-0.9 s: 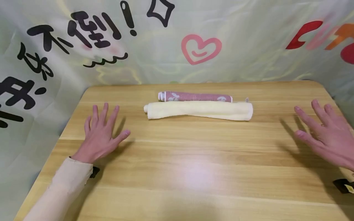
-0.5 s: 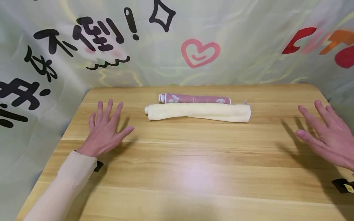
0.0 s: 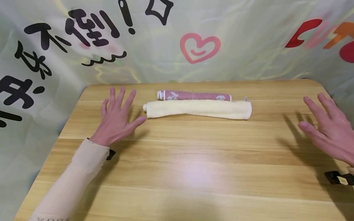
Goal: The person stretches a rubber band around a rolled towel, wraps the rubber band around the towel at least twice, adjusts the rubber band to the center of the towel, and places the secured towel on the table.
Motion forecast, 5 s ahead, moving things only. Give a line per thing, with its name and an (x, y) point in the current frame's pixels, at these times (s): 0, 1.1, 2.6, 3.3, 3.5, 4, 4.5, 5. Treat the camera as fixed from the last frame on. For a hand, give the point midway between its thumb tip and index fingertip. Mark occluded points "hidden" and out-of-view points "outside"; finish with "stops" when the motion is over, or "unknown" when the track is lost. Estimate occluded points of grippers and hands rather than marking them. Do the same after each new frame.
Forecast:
pale yellow rolled towel: (198, 108) (198, 108) (194, 112) (190, 124) (189, 129) (190, 136) (186, 157) (188, 170)
thin tan rubber band: hidden hidden (315, 130) (316, 129) (322, 125) (333, 118) (319, 119) (304, 123)
left hand: (142, 104) (197, 102) (225, 111) (220, 124) (222, 132) (223, 135) (220, 140) (225, 135)
right hand: (310, 108) (319, 105) (323, 128) (326, 134) (336, 127) (345, 116) (327, 114) (311, 119)

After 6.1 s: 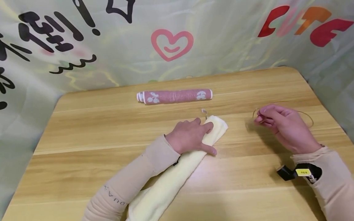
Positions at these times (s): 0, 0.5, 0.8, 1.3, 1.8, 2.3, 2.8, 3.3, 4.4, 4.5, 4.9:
pale yellow rolled towel: (177, 173) (178, 173) (179, 173) (179, 173) (181, 173) (182, 173) (183, 173) (185, 171) (193, 167) (195, 166) (202, 159)
thin tan rubber band: (257, 115) (249, 118) (245, 119) (241, 120) (246, 122) (236, 130) (231, 133) (221, 129) (216, 118) (217, 117) (219, 108)
left hand: (214, 145) (209, 142) (208, 141) (207, 140) (207, 139) (206, 137) (205, 133) (204, 131) (208, 124) (207, 121) (205, 112)
right hand: (263, 113) (255, 117) (251, 118) (245, 119) (243, 114) (232, 125) (228, 129) (217, 127) (214, 116) (214, 114) (212, 104)

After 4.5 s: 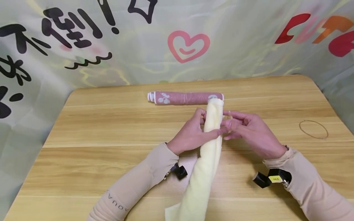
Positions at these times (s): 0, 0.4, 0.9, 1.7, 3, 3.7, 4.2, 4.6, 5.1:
pale yellow rolled towel: (205, 170) (213, 163) (208, 159) (207, 166) (201, 170) (201, 171) (199, 172) stops
thin tan rubber band: (230, 121) (233, 112) (235, 104) (219, 113) (215, 107) (215, 109) (209, 110) (206, 115) (205, 118)
left hand: (219, 125) (218, 116) (207, 108) (205, 114) (195, 112) (205, 117) (204, 119) (207, 123) (208, 126)
right hand: (226, 118) (226, 108) (228, 105) (213, 114) (213, 110) (209, 107) (206, 111) (202, 115) (202, 119)

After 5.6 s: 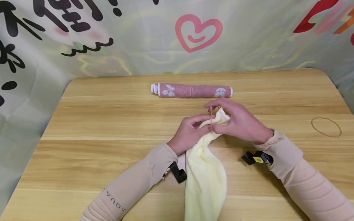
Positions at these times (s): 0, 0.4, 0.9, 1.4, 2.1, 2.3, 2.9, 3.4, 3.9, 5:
left hand: (218, 122) (216, 119) (213, 122) (207, 120) (202, 113) (202, 112) (204, 114) (208, 113) (208, 115) (208, 117)
right hand: (212, 118) (214, 123) (214, 121) (219, 105) (220, 127) (224, 128) (228, 128) (223, 127) (219, 131) (208, 129)

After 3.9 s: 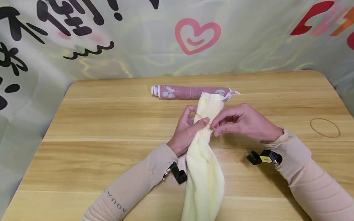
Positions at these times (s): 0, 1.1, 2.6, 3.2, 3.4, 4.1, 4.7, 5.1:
thin tan rubber band: (208, 124) (211, 125) (217, 111) (216, 112) (216, 111) (213, 114) stops
left hand: (208, 116) (207, 118) (206, 115) (202, 112) (201, 112) (202, 107) (204, 109) (205, 110)
right hand: (218, 132) (207, 130) (212, 109) (218, 102) (219, 100) (218, 99) (217, 99) (217, 103)

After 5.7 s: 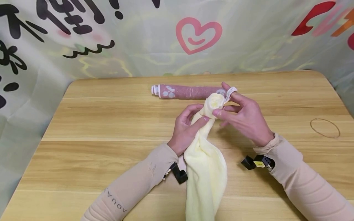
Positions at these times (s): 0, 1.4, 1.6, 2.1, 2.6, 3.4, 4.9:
left hand: (209, 112) (217, 122) (217, 123) (218, 122) (216, 122) (215, 119) (212, 115)
right hand: (218, 103) (214, 107) (214, 109) (211, 115) (216, 116) (219, 108) (219, 117)

